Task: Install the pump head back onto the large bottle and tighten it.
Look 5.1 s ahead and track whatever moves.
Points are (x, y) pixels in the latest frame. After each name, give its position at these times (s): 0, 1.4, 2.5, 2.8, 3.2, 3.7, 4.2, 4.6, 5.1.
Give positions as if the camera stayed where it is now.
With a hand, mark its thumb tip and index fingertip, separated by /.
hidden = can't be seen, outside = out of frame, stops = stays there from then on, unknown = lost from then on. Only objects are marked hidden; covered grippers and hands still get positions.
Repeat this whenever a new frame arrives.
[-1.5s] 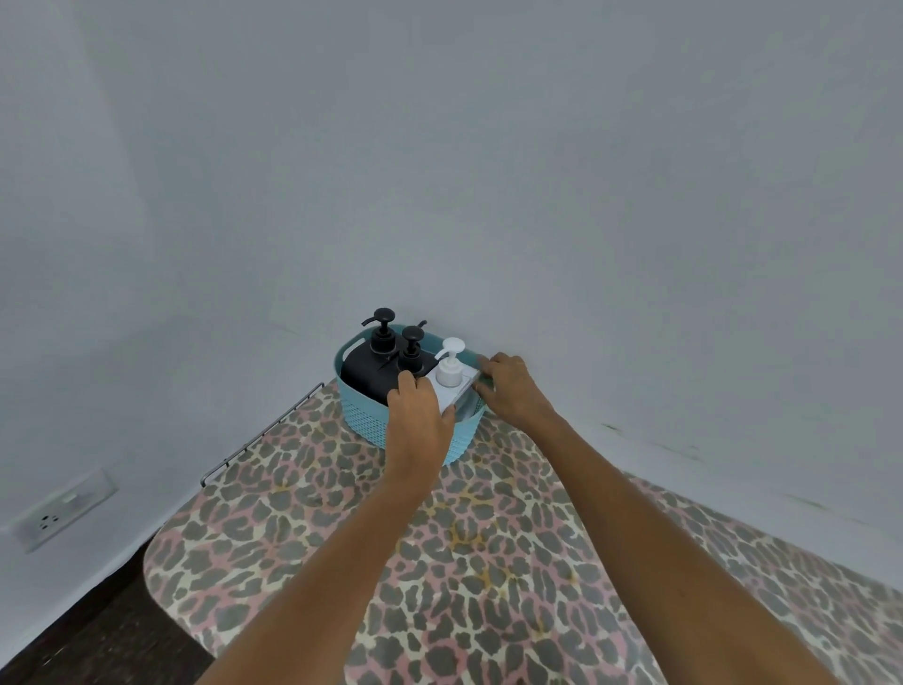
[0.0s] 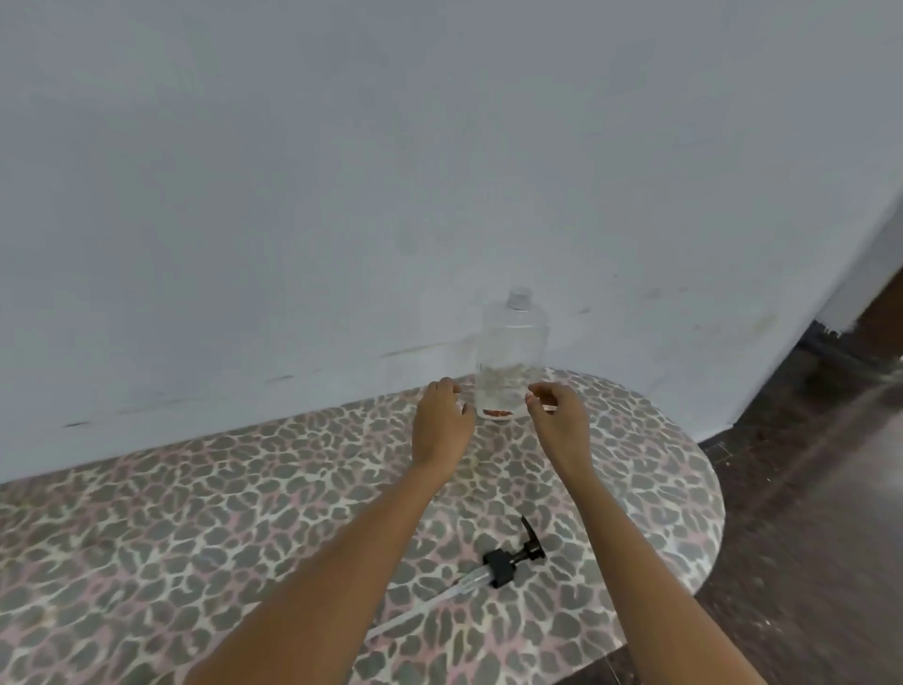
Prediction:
large clear plastic bottle: (511, 359) (200, 524) (157, 573) (156, 577) (169, 576) (182, 571) (190, 567) stops
black pump head with tube: (498, 568) (498, 568) (498, 568) (501, 569) (503, 569) (388, 386) outside outside (64, 356)
left hand: (466, 398)/(459, 386) (177, 548)/(132, 521) (191, 644)/(123, 583) (201, 645)/(138, 589) (206, 650)/(146, 594) (202, 651)/(142, 588) stops
right hand: (530, 393)/(532, 384) (229, 539)/(259, 507) (443, 574)/(443, 577) (498, 551)/(510, 609) (491, 540)/(505, 577) (358, 373)/(386, 358) outside outside outside/(54, 311)

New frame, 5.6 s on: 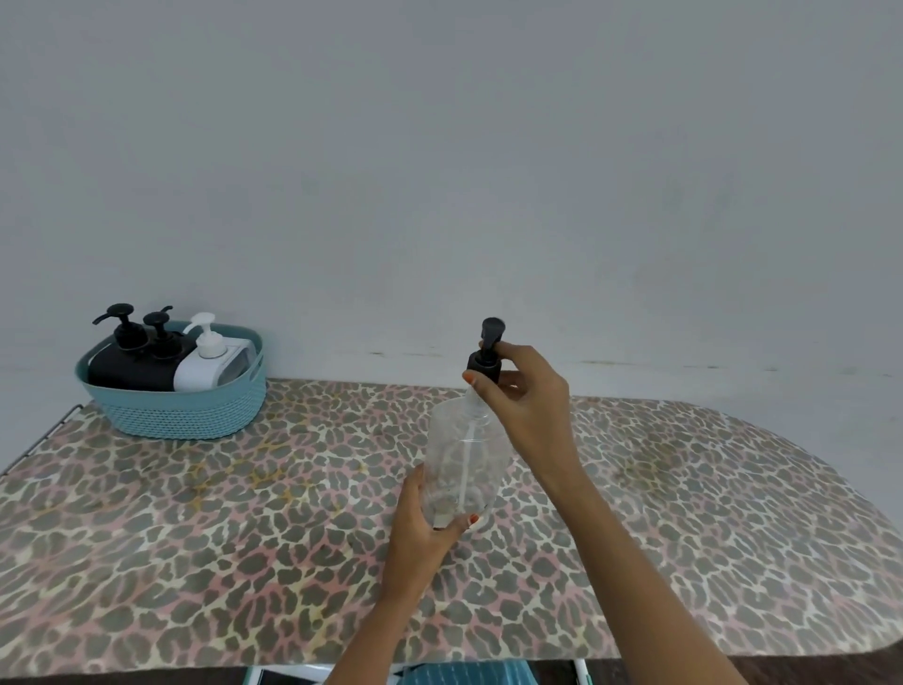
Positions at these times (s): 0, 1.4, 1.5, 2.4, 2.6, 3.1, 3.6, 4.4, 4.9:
black pump head with tube: (484, 367) (477, 390) stops
right hand: (467, 372)/(479, 342) (455, 402)/(487, 368) (454, 399)/(480, 355) (467, 401)/(481, 369) (453, 403)/(487, 372) (451, 403)/(478, 369) (453, 395)/(474, 362) (459, 403)/(476, 367) (458, 408)/(471, 354)

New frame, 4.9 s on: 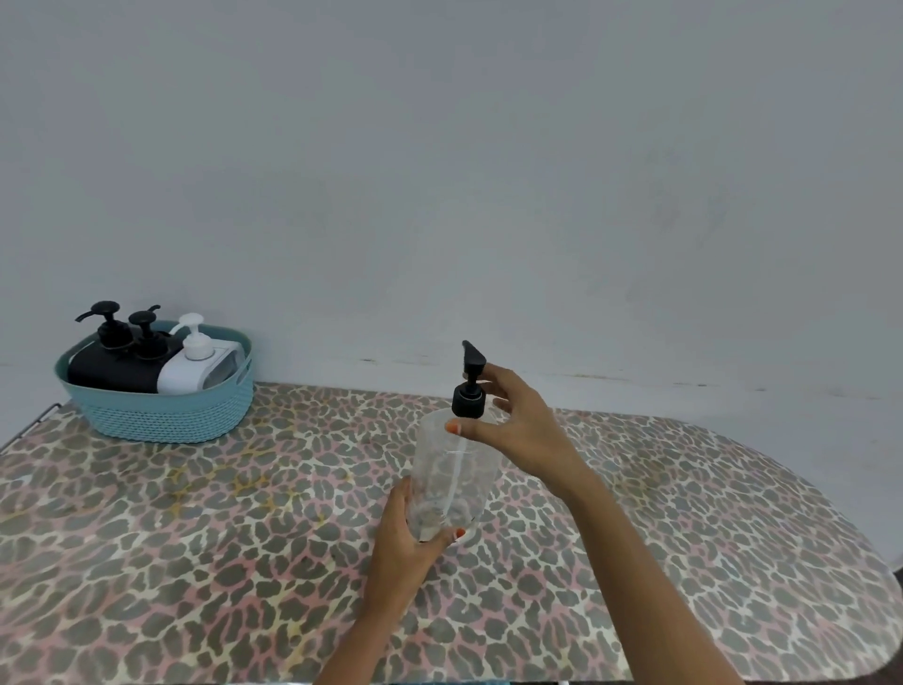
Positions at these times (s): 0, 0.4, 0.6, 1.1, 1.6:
large clear plastic bottle: (454, 475) (453, 474) (451, 473) (458, 476) (542, 437)
black pump head with tube: (468, 400) (470, 400) (468, 400) (470, 404) (555, 366)
left hand: (463, 525)/(420, 471) (464, 527)/(417, 472) (462, 526)/(418, 473) (445, 512)/(407, 458) (527, 458)/(501, 411)
right hand: (447, 420)/(463, 365) (450, 417)/(465, 370) (453, 418)/(462, 372) (467, 500)/(471, 463) (554, 463)/(558, 428)

